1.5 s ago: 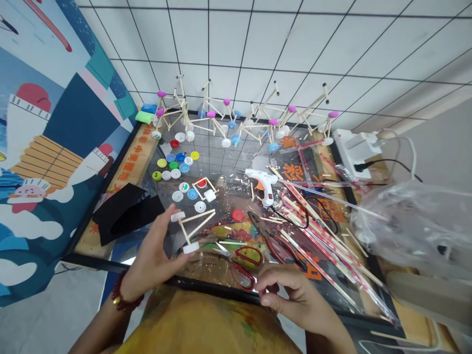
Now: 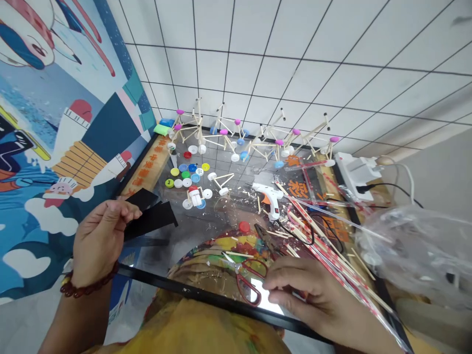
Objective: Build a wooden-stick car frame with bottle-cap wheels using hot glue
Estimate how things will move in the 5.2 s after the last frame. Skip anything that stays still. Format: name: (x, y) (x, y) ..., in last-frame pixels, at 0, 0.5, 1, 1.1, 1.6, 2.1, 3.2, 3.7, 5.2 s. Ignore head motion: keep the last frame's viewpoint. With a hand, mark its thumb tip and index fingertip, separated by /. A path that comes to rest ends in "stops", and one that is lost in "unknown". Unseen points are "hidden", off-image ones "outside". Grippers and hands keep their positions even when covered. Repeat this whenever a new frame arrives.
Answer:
rectangular stick frame with white piece: (195, 197) (195, 197) (195, 197) (195, 197) (202, 182) (208, 178) (250, 194) (247, 202) (246, 197)
left hand: (121, 203)/(127, 216) (153, 230)/(157, 241) (169, 223)/(169, 221) (169, 221)/(169, 216) (165, 222)/(166, 219) (168, 221)/(170, 219) (207, 192)/(208, 192) (233, 186)/(230, 192) (245, 211)/(243, 198)
right hand: (268, 292)/(263, 299) (201, 211)/(200, 198) (208, 194)/(208, 188) (201, 202)/(204, 189) (200, 186)/(201, 180) (206, 180)/(208, 178) (269, 197)/(261, 198) (269, 206)/(260, 204) (261, 202)/(258, 200)

